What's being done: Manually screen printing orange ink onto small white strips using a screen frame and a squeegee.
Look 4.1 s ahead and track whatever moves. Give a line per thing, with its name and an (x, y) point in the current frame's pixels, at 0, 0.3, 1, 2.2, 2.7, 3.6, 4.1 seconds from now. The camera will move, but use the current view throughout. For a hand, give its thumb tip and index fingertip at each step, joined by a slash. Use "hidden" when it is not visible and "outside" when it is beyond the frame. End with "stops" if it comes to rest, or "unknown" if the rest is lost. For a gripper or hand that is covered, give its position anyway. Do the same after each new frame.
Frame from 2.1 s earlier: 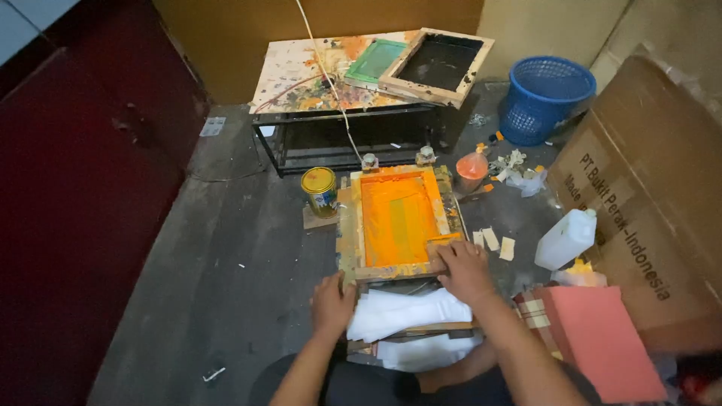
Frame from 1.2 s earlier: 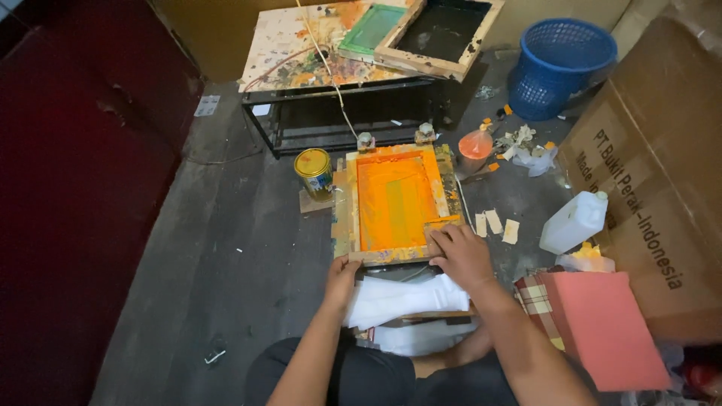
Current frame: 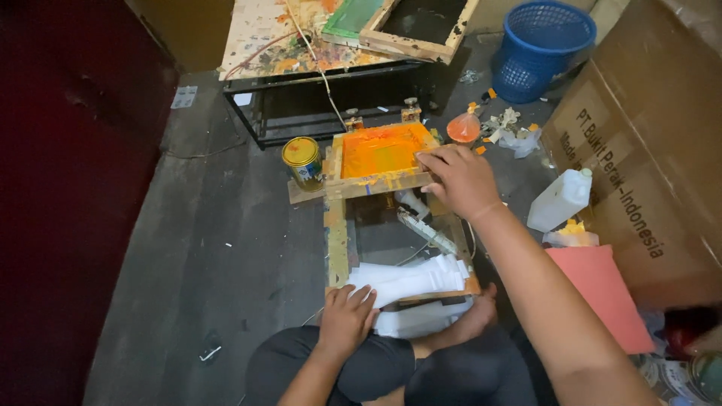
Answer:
small wooden squeegee: (432, 157) (431, 152) (430, 153) (434, 151) (433, 151) (430, 134) (426, 131)
single white strip: hidden hidden hidden (394, 285) (362, 253) (375, 256) (381, 252)
left hand: (375, 312)/(372, 292) (373, 314)/(375, 296) (422, 306)/(419, 279) (359, 252)/(358, 244) (342, 254)/(342, 250) (373, 272)/(361, 264) (391, 272)/(378, 247)
right hand: (431, 187)/(421, 156) (430, 185)/(420, 153) (431, 184)/(419, 152) (427, 183)/(423, 154) (427, 184)/(423, 155) (428, 167)/(425, 136) (425, 161)/(422, 128)

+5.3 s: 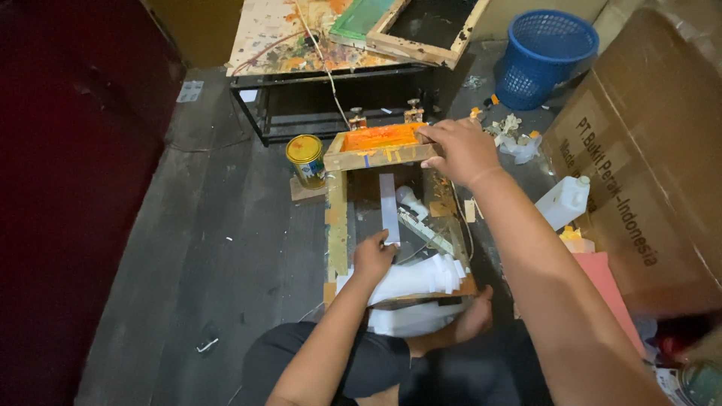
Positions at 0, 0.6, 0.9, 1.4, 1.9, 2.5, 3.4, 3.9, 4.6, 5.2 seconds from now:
wooden screen frame with orange ink: (382, 143) (383, 146) (383, 146) (382, 147) (383, 150) (386, 166) (389, 185) stops
small wooden squeegee: (430, 133) (430, 136) (430, 136) (429, 139) (431, 145) (434, 173) (437, 210) (435, 216) (422, 190) (385, 168)
left hand: (394, 248)/(385, 235) (394, 253)/(390, 240) (403, 256)/(392, 244) (404, 256)/(390, 240) (375, 228)/(362, 214) (320, 209)/(327, 203) (346, 246)/(339, 240) (348, 256)/(342, 246) (344, 259)/(343, 247) (342, 256)/(342, 247)
right hand: (429, 164)/(425, 134) (428, 169)/(424, 137) (427, 168)/(423, 136) (428, 171)/(423, 139) (428, 174)/(423, 143) (424, 209)/(423, 180) (428, 235)/(425, 221) (422, 235)/(420, 225) (420, 187)/(413, 184) (381, 170)/(374, 166)

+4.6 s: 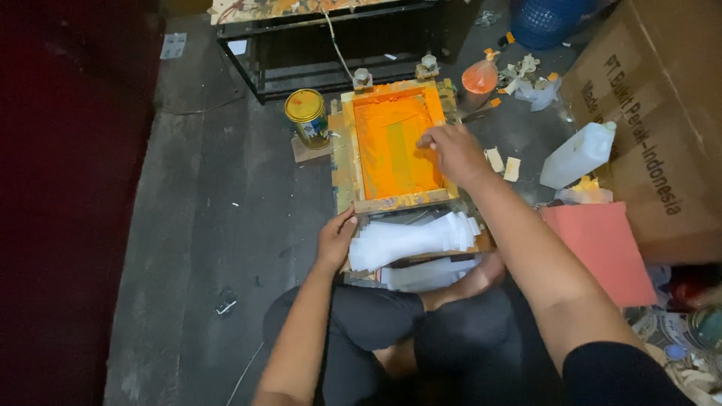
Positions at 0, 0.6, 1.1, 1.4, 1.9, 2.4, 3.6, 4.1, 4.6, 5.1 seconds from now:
small wooden squeegee: (434, 145) (394, 123) (404, 158) (409, 187) (402, 150) (396, 131) (401, 156) (395, 131) (403, 178) (401, 172)
right hand: (432, 143)/(425, 139) (390, 125)/(382, 121) (397, 157)/(394, 156) (405, 186)/(399, 184) (398, 142)/(395, 137) (391, 133)/(388, 134) (395, 154)/(393, 155) (389, 136)/(383, 134) (396, 178)/(394, 179) (396, 170)/(390, 166)

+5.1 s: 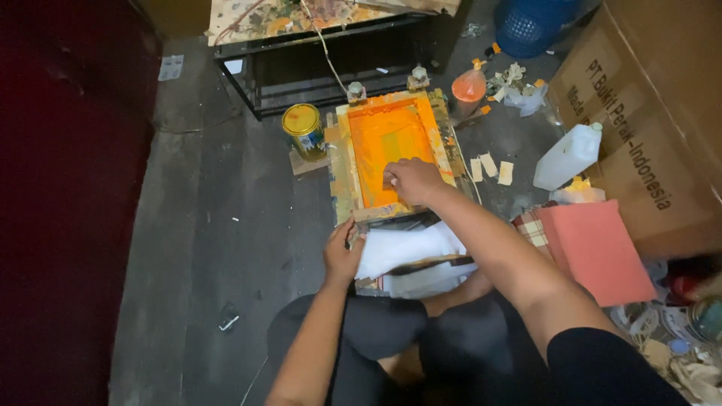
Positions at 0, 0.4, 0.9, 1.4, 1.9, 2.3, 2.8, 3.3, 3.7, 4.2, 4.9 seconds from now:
small wooden squeegee: (399, 182) (390, 131) (400, 169) (403, 195) (396, 136) (395, 157) (407, 197) (390, 127) (393, 154) (404, 202) (394, 135)
right hand: (395, 179)/(389, 176) (387, 136)/(378, 131) (394, 172)/(390, 170) (398, 196)/(390, 192) (394, 135)/(384, 134) (391, 161)/(381, 157) (405, 198)/(394, 193) (389, 131)/(379, 128) (390, 158)/(382, 155) (400, 208)/(392, 198) (392, 135)/(386, 131)

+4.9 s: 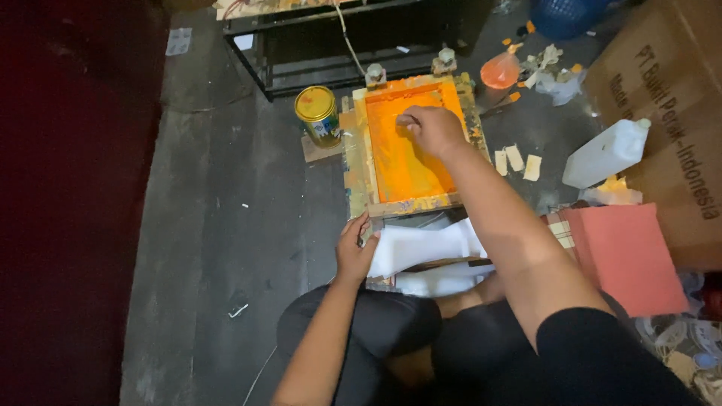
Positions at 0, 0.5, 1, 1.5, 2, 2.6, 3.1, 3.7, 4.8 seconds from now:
wooden screen frame with orange ink: (415, 144) (415, 144) (415, 144) (415, 144) (415, 144) (415, 144) (415, 144) (415, 149) (405, 95)
small wooden squeegee: (414, 126) (421, 185) (419, 178) (411, 136) (424, 196) (474, 186) (470, 178) (471, 173) (467, 76)
left hand: (379, 234)/(367, 212) (377, 234)/(366, 211) (370, 235)/(365, 214) (368, 239)/(368, 212) (367, 242)/(370, 212) (367, 244)/(370, 212) (365, 241)/(365, 211) (371, 223)/(365, 207) (405, 211)/(409, 205)
right hand: (412, 127)/(406, 122) (420, 188)/(412, 182) (408, 162)/(405, 160) (406, 143)/(399, 135) (424, 199)/(413, 191) (487, 192)/(471, 182) (473, 202)/(464, 188) (470, 202)/(462, 182) (481, 93)/(462, 63)

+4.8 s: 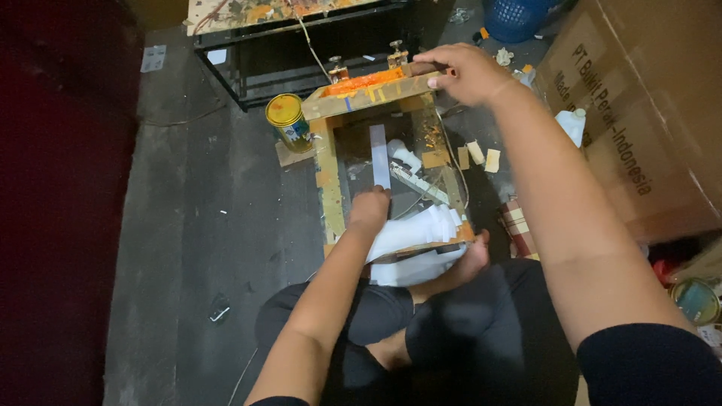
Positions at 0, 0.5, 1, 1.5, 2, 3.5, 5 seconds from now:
wooden screen frame with orange ink: (370, 90) (374, 98) (378, 104) (378, 111) (382, 135) (389, 143) (389, 143)
small wooden squeegee: (424, 69) (427, 82) (427, 96) (430, 108) (435, 155) (440, 169) (440, 169)
single white strip: (380, 157) (387, 172) (392, 196) (394, 205) (393, 216) (421, 202) (398, 217)
left hand: (380, 203)/(384, 198) (380, 214)/(383, 204) (375, 232)/(378, 220) (372, 236)/(377, 226) (365, 238)/(371, 232) (387, 245)/(383, 239) (344, 249)/(352, 244)
right hand: (438, 84)/(418, 57) (440, 98)/(422, 72) (444, 111)/(424, 88) (444, 125)/(426, 101) (439, 180)/(427, 163) (433, 190)/(434, 198) (445, 191)/(445, 183)

